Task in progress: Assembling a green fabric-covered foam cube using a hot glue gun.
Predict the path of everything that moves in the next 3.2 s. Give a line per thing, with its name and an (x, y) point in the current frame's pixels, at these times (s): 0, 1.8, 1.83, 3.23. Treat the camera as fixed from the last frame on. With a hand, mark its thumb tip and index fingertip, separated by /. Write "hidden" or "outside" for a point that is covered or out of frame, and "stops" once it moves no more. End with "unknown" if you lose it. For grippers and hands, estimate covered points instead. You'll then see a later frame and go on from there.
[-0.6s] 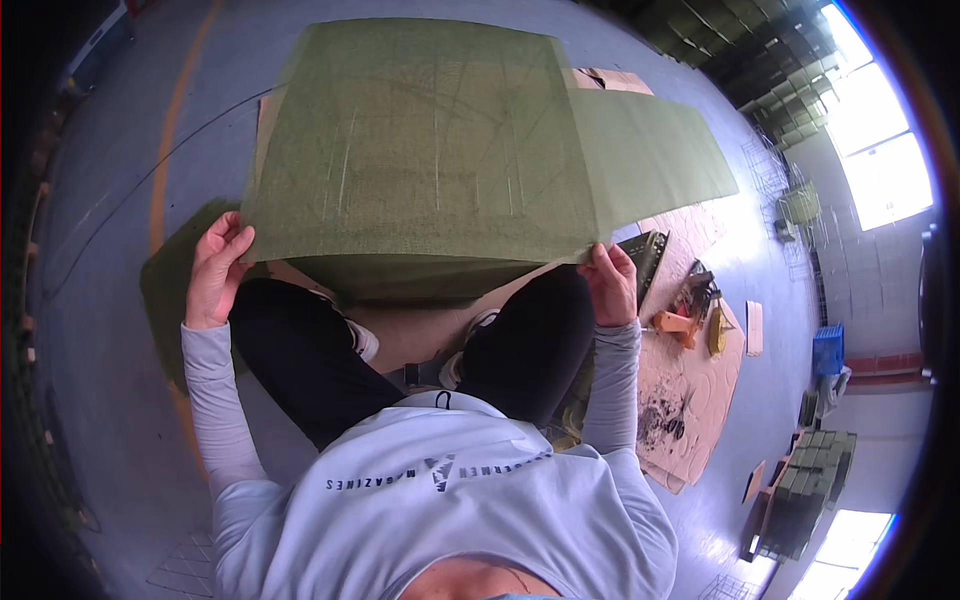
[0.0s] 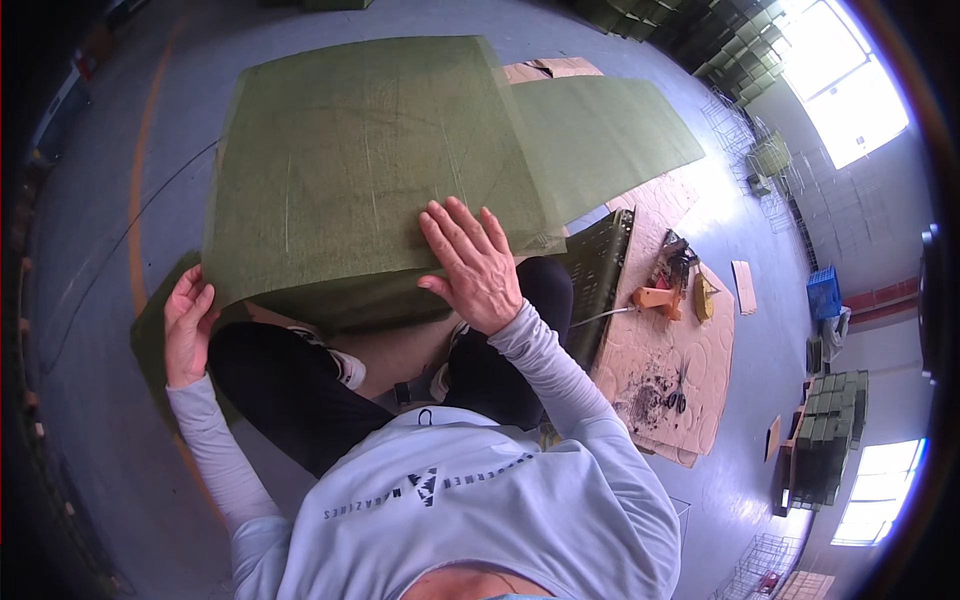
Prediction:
green mesh fabric sheet: (375, 157) (359, 142) (363, 141) (372, 158)
orange hot glue gun: (665, 283) (702, 274) (709, 273) (503, 341)
left hand: (205, 285)/(204, 265) (379, 232)/(395, 193) (378, 236)/(394, 196) (307, 282)/(320, 260)
right hand: (421, 286)/(428, 214) (694, 288)/(689, 275) (703, 287)/(698, 270) (495, 402)/(485, 342)

